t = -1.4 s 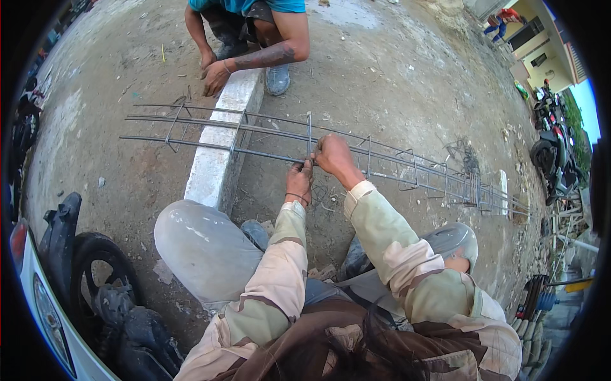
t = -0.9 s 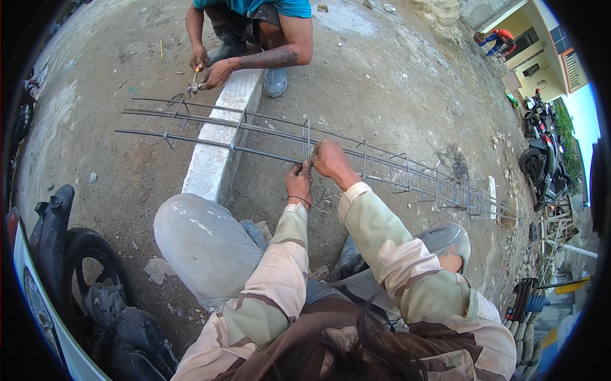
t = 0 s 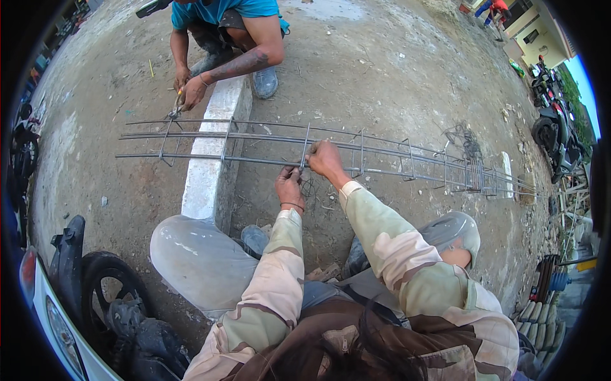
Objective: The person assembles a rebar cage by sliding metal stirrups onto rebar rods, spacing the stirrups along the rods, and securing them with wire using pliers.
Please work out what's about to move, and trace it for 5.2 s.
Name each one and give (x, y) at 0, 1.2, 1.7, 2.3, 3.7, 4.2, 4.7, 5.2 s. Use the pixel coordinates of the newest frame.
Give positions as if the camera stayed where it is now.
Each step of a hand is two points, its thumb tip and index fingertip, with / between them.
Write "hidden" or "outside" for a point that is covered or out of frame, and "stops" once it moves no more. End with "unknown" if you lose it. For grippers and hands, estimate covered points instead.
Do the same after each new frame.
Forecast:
long dark metal pliers: hidden (379, 213) (379, 213) (379, 213) (379, 213) (379, 213) (388, 220) (326, 218)
thin tie wire: (305, 177) (300, 176) (300, 187) (299, 185) (304, 196) stops
left hand: (299, 167)/(297, 163) (295, 162)/(294, 164) (296, 174)/(296, 172) (292, 175)/(285, 173) (302, 149)/(300, 154) (301, 151)/(298, 157) (308, 152)/(305, 155) (306, 151)/(303, 155)
right hand: (307, 157)/(312, 154) (301, 165)/(305, 163) (305, 169)/(305, 173) (300, 175)/(304, 174) (356, 203)/(359, 204) (379, 242)/(382, 240) (386, 234)/(395, 237) (330, 235)/(325, 237)

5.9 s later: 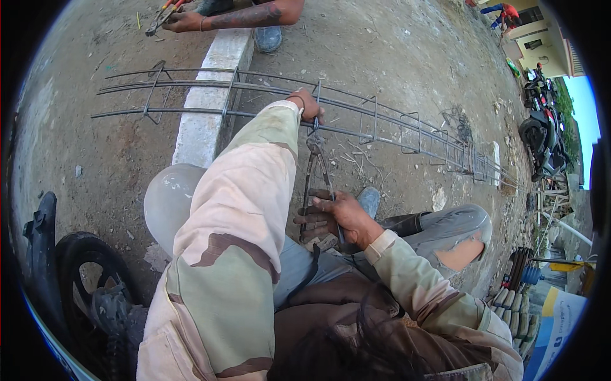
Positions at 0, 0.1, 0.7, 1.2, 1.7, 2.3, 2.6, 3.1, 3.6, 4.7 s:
long dark metal pliers: (319, 181) (317, 180) (318, 181) (327, 174) (331, 170) (332, 174) (327, 179) (322, 172) (338, 167) (328, 168)
left hand: (324, 113)/(322, 118) (322, 112)/(321, 118) (319, 112)/(317, 116) (321, 113)/(308, 109) (321, 111)/(308, 107) (321, 108)/(307, 101) (319, 113)/(308, 110) stops
right hand: (315, 198)/(308, 197) (313, 195)/(307, 194) (314, 184)/(311, 198) (333, 179)/(330, 194) (339, 192)/(348, 202) (345, 179)/(339, 202) (333, 189)/(327, 204) (327, 192)/(330, 200) (345, 193)/(358, 188) (331, 181)/(315, 198)

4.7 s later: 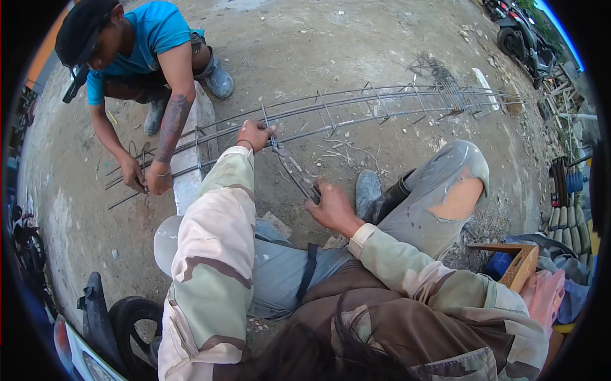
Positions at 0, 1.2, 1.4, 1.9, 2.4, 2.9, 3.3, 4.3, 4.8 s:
long dark metal pliers: (296, 172) (398, 118) (442, 130) (451, 128) hidden hidden hidden hidden hidden
thin tie wire: hidden (360, 151) (385, 157) (311, 175) (321, 152) (329, 142) (327, 142) (340, 139) (342, 146)
left hand: (275, 128)/(270, 133) (372, 135)/(380, 139) (403, 142)/(407, 148) (325, 173)/(326, 173) (323, 147)/(317, 140) (323, 143)/(318, 137) (326, 140)/(322, 137) (339, 129)/(338, 134) (335, 129)/(336, 132)
right hand: (306, 182)/(299, 202) (403, 162)/(403, 171) (449, 160)/(445, 165) (472, 148)/(468, 159) (449, 177)/(448, 169) (356, 118)/(352, 113) (327, 124)/(326, 121) (341, 120)/(344, 119) (352, 128)/(351, 129)

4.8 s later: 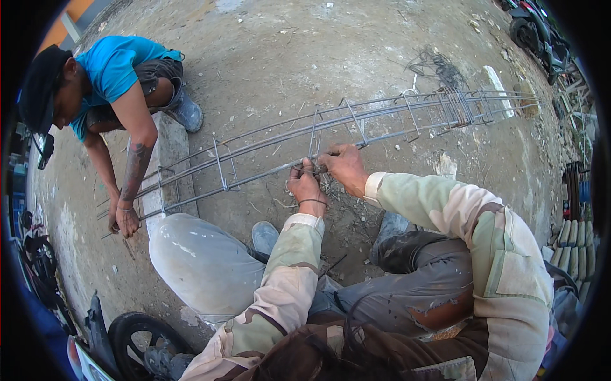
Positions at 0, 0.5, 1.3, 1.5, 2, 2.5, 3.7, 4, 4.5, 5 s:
thin tie wire: (318, 172) (314, 169) (316, 169) (313, 170) (314, 160) (313, 163) (312, 174) (307, 165) (316, 167) (312, 172)
left hand: (305, 158)/(306, 161) (305, 154)/(305, 157) (305, 156)/(307, 157) (301, 155)/(300, 152) (305, 154)/(298, 146) (304, 154)/(299, 146) (305, 166)/(313, 164) (306, 155)/(310, 157) (325, 155)/(320, 149) (275, 193)/(276, 187)
right hand: (320, 161)/(321, 160) (316, 162)/(317, 158) (321, 162)/(310, 153) (328, 167)/(326, 166) (317, 148)/(315, 143) (310, 149)/(317, 145) (315, 160)/(317, 163) (319, 161)/(320, 159) (303, 161)/(304, 158) (311, 159)/(310, 160)

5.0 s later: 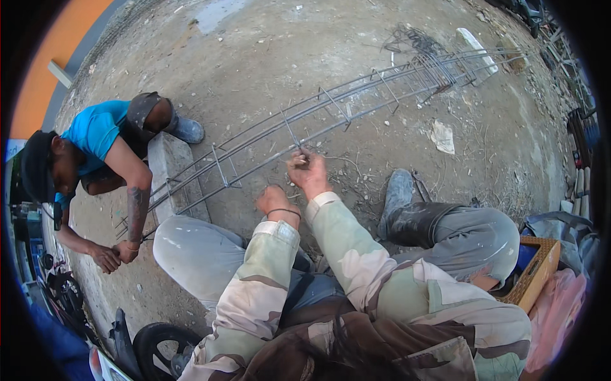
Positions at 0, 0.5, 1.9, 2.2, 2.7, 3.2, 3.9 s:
long dark metal pliers: (421, 189) (421, 189) (323, 190) (331, 189) (328, 187) (331, 178) (325, 170)
thin tie wire: (307, 160) (334, 157) (315, 158) (314, 156) stops
left hand: (276, 184)/(276, 179) (319, 163)/(312, 157) (324, 163)/(325, 155) (323, 162)/(326, 156) (321, 163)/(323, 155) (321, 145)/(334, 158) (296, 143)/(310, 140)
right hand: (305, 149)/(304, 149) (423, 183)/(427, 179) (324, 185)/(328, 190) (325, 182)/(331, 188) (321, 179)/(328, 189) (330, 189)/(337, 188) (341, 191)/(350, 190)

